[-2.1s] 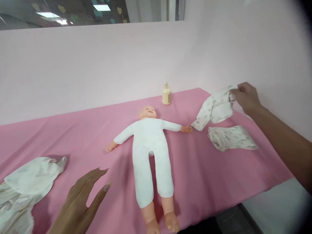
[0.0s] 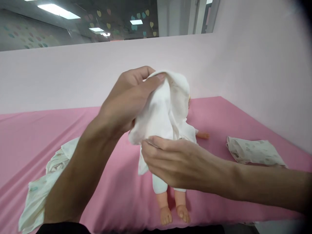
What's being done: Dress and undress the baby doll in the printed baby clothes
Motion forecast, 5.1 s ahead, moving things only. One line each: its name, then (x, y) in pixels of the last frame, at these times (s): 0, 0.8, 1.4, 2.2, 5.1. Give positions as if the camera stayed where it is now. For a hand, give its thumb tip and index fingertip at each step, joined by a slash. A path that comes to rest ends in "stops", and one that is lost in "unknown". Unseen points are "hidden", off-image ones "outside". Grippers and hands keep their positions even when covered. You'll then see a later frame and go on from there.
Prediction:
white printed baby shirt: (163, 114) (187, 116) (195, 106) (168, 140) (158, 152)
left hand: (166, 75)/(159, 88) (176, 114)/(167, 104) (175, 111)/(175, 110) (168, 117)/(174, 113) (113, 132)/(111, 137)
right hand: (163, 163)/(154, 163) (191, 66)/(179, 66) (211, 55)/(202, 49) (180, 130)/(181, 125) (207, 134)/(208, 138)

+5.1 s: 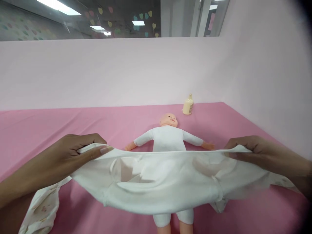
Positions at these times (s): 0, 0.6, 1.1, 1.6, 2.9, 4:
white printed baby shirt: (163, 181) (157, 152) (138, 137) (140, 136) (141, 142) (141, 142)
baby doll with white cloth body: (169, 143) (169, 143) (169, 143) (169, 143) (173, 157) (173, 153)
right hand: (226, 158)/(224, 161) (208, 140)/(216, 149) (167, 114)/(177, 115) (164, 117)/(163, 117) (183, 141)/(182, 148) (180, 137)/(171, 140)

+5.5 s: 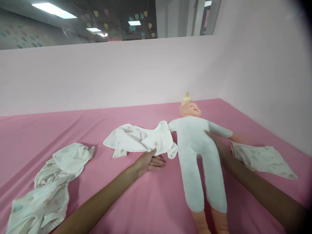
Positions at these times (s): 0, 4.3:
white printed baby shirt: (141, 138) (149, 136)
left hand: (158, 148)/(162, 160) (164, 149)/(167, 149)

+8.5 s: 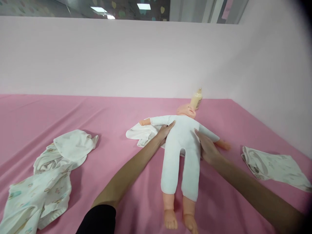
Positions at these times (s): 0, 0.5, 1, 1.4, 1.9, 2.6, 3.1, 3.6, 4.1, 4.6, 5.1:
white printed baby shirt: (145, 133) (145, 133) (153, 135) (152, 134) (155, 132) (154, 132) (156, 134) (160, 134) (165, 137) (169, 124) (169, 124)
left hand: (177, 121)/(176, 127) (177, 122)/(177, 124) (150, 123)/(148, 125) (143, 120)/(139, 121) (159, 110)/(158, 113) (161, 113)/(161, 113) (164, 115)/(165, 114) (173, 120)/(172, 115) (187, 126)/(183, 121) (207, 130)/(210, 123) (205, 135)/(207, 128)

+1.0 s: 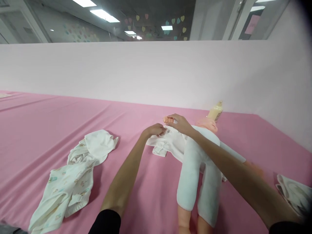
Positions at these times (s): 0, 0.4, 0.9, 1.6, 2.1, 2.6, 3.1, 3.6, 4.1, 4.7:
white printed baby shirt: (168, 143) (167, 142) (172, 141) (170, 141) (171, 142) (176, 143) (183, 147) (187, 134) stops
baby doll with white cloth body: (201, 153) (201, 151) (200, 151) (200, 151) (201, 152) (202, 151) (202, 151) (199, 152) (197, 147) (197, 147)
left hand: (166, 131)/(164, 132) (160, 127)/(157, 127) (178, 120)/(176, 122) (179, 123)/(178, 122) (181, 124)/(182, 124) (191, 130)/(190, 125) (208, 140)/(203, 133) (231, 147)/(234, 139) (226, 152)/(229, 144) (229, 146)/(231, 142)
right hand: (167, 123)/(166, 118) (166, 128)/(166, 125) unknown

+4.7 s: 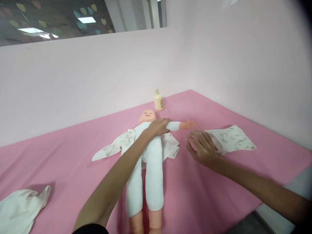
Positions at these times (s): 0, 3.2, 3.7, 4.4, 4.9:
white printed baby shirt: (125, 141) hidden hidden (175, 137) (178, 135)
left hand: (169, 130)/(170, 125) (177, 128)/(179, 122) (180, 128)/(181, 123) (177, 124)/(177, 118) (176, 127)/(174, 125)

